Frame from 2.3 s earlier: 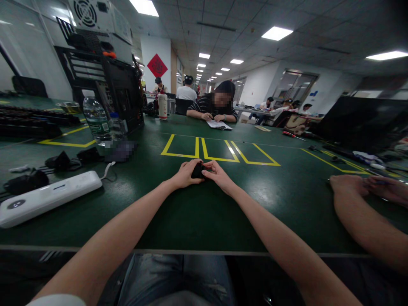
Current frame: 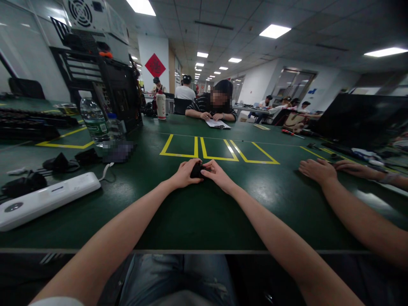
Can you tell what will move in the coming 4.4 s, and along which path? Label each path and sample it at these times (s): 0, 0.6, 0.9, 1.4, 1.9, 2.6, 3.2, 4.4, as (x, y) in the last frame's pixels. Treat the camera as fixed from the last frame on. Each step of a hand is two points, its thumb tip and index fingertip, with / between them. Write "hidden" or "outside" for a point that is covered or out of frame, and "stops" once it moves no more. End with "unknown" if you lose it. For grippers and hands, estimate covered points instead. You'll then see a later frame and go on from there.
black computer mouse: (197, 170) (198, 169) (197, 168) (181, 185) (70, 214) (180, 173) (198, 176) (198, 174)
left hand: (202, 180)/(203, 162) (202, 175)/(199, 161) (201, 177)/(198, 162) (185, 199)/(189, 177) (79, 225)/(87, 196) (187, 184)/(186, 167) (203, 186)/(206, 164) (201, 183)/(204, 166)
right hand: (203, 172)/(204, 167) (205, 180)/(207, 165) (205, 177)/(205, 170) (186, 194)/(185, 182) (68, 217)/(76, 201) (183, 174)/(183, 168) (204, 171)/(204, 169) (203, 179)/(203, 169)

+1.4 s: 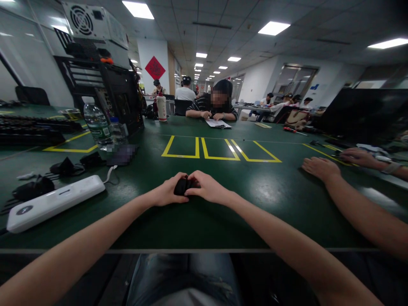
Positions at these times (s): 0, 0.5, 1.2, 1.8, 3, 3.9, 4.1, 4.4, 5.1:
black computer mouse: (183, 186) (77, 217) (181, 174) (199, 176) stops
left hand: (187, 200)/(190, 178) (86, 227)/(93, 199) (188, 185)/(187, 168) (204, 187)/(207, 165) stops
right hand: (187, 195)/(187, 183) (76, 219)/(83, 204) (185, 175)/(184, 169) (205, 172)/(205, 169) (204, 179)/(204, 170) (205, 177)/(204, 170) (205, 173)/(206, 170) (205, 175)/(202, 169) (204, 174)/(203, 168)

